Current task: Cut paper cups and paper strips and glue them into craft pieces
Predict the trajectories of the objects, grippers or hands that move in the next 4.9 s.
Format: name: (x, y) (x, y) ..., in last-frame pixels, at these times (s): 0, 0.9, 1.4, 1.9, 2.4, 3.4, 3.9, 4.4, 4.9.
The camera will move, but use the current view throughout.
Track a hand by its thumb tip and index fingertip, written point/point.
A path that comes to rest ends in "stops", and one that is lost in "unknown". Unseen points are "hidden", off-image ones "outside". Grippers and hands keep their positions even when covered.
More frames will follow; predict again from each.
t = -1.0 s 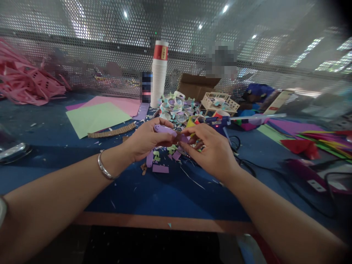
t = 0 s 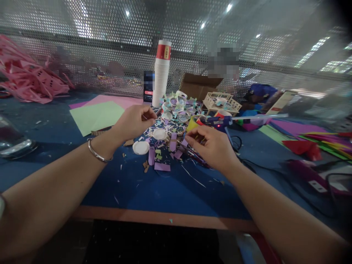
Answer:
purple paper strip with cardboard piece: (173, 142) (171, 143) (170, 147) (176, 140) (180, 124) (177, 131) (175, 131) (173, 132) (172, 130)
white paper cup bottom: (159, 134) (160, 122) (159, 122) (157, 122) (168, 125) (177, 134) (177, 130) stops
left hand: (158, 123)/(156, 121) (163, 129)/(161, 112) (163, 129)/(160, 113) (161, 129)/(158, 111) (173, 134)/(178, 110) (175, 141)/(179, 133) (178, 141)/(180, 125) (181, 139)/(181, 122) (175, 139)/(181, 120)
right hand: (187, 138)/(187, 139) (176, 148)/(171, 147) (176, 148)/(168, 144) (180, 130)/(173, 129) (189, 119)/(190, 123) (187, 125)/(189, 130) (186, 126)/(188, 132) stops

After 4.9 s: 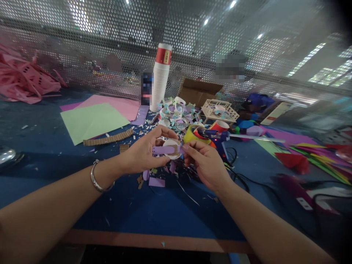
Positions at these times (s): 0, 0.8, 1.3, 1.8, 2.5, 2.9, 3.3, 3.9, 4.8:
purple paper strip with cardboard piece: (168, 150) (167, 148) (168, 147) (166, 148) (166, 149) (165, 148) (156, 134) (153, 130) (152, 131)
white paper cup bottom: (172, 149) (171, 148) (170, 147) (170, 149) (170, 149) (169, 148) (157, 131) (153, 127) (152, 128)
white paper cup bottom: (135, 163) (135, 163) (135, 163) (135, 163) (135, 163) (135, 163) (135, 163) (135, 159) (161, 158)
left hand: (170, 159)/(177, 139) (167, 157)/(176, 137) (166, 157)/(174, 136) (164, 157)/(174, 137) (164, 157)/(171, 134) (164, 156)/(171, 132) (158, 142)/(158, 121) (155, 137)/(155, 121) (157, 137)/(155, 121)
right hand: (183, 145)/(185, 151) (183, 146)/(184, 151) (183, 146)/(185, 151) (181, 148)/(183, 153) (180, 149)/(182, 154) (178, 149)/(180, 154) (163, 162)/(165, 165) (147, 163)/(143, 163) (172, 153)/(171, 151)

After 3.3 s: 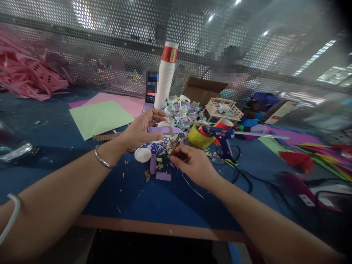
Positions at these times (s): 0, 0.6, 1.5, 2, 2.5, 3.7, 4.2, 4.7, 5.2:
purple paper strip with cardboard piece: (164, 130) (161, 126) (160, 127) (159, 127) (164, 143) (168, 146) (167, 148) (167, 143) (166, 139)
white paper cup bottom: (164, 127) (160, 123) (160, 124) (160, 124) (174, 143) (171, 147) (171, 148) (170, 144) (173, 144)
white paper cup bottom: (142, 154) (142, 154) (167, 153) (167, 154) (179, 143) (176, 147) (175, 149) (176, 145) (176, 145)
left hand: (165, 138)/(165, 117) (163, 133)/(162, 118) (165, 133)/(163, 117) (164, 133)/(162, 117) (170, 151)/(176, 129) (172, 158)/(178, 130) (171, 162)/(182, 137) (174, 156)/(182, 135) (178, 151)/(182, 136)
right hand: (170, 157)/(172, 159) (154, 158)/(149, 158) (178, 148)/(177, 147) (168, 158)/(170, 149) (182, 152)/(179, 135) (181, 156)/(175, 139) (180, 159)/(174, 142) (181, 156)/(177, 144) (180, 153)/(177, 144)

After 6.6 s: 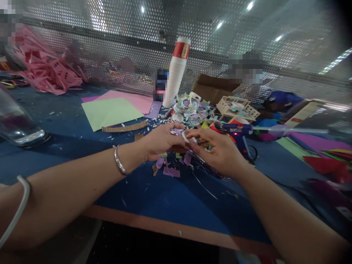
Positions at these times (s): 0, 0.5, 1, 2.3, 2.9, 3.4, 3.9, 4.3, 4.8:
left hand: (189, 144)/(188, 128) (186, 138)/(188, 129) (187, 139)/(189, 130) (188, 140)/(188, 128) (190, 141)/(191, 125) (190, 144)/(193, 134) (192, 146)/(188, 136) (191, 146)/(185, 136) (193, 143)/(185, 135)
right hand: (190, 144)/(186, 139) (189, 144)/(188, 140) (189, 144)/(187, 141) (190, 144)/(188, 142) (192, 143)/(189, 127) (200, 134)/(193, 133) (197, 135)/(195, 137) stops

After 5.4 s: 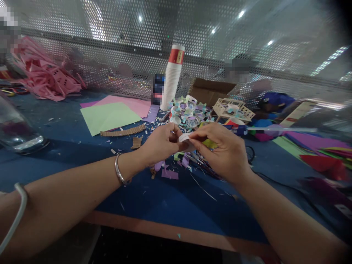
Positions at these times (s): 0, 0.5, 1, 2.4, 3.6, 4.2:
white paper cup bottom: (186, 141) (187, 144) (187, 134) (190, 137) (190, 134) (193, 133)
left hand: (190, 149)/(181, 139) (191, 151)/(182, 141) (188, 140)/(177, 132) (193, 150)/(182, 140) (193, 149)/(183, 144) (191, 147)/(186, 145)
right hand: (195, 138)/(190, 140) (193, 140)/(192, 143) (197, 136)/(198, 132) (199, 137)/(193, 132) (195, 135)/(200, 133) (197, 135)/(199, 134)

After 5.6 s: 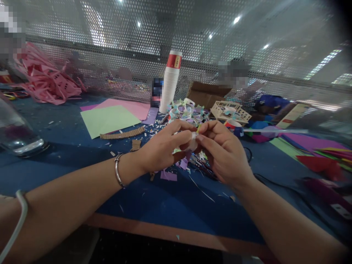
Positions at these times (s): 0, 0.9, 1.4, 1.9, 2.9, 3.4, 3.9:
white paper cup bottom: (190, 142) (192, 143) (193, 141) (193, 139) (192, 138) (194, 135) (195, 140)
left hand: (190, 152)/(184, 152) (187, 150)/(192, 151) unknown

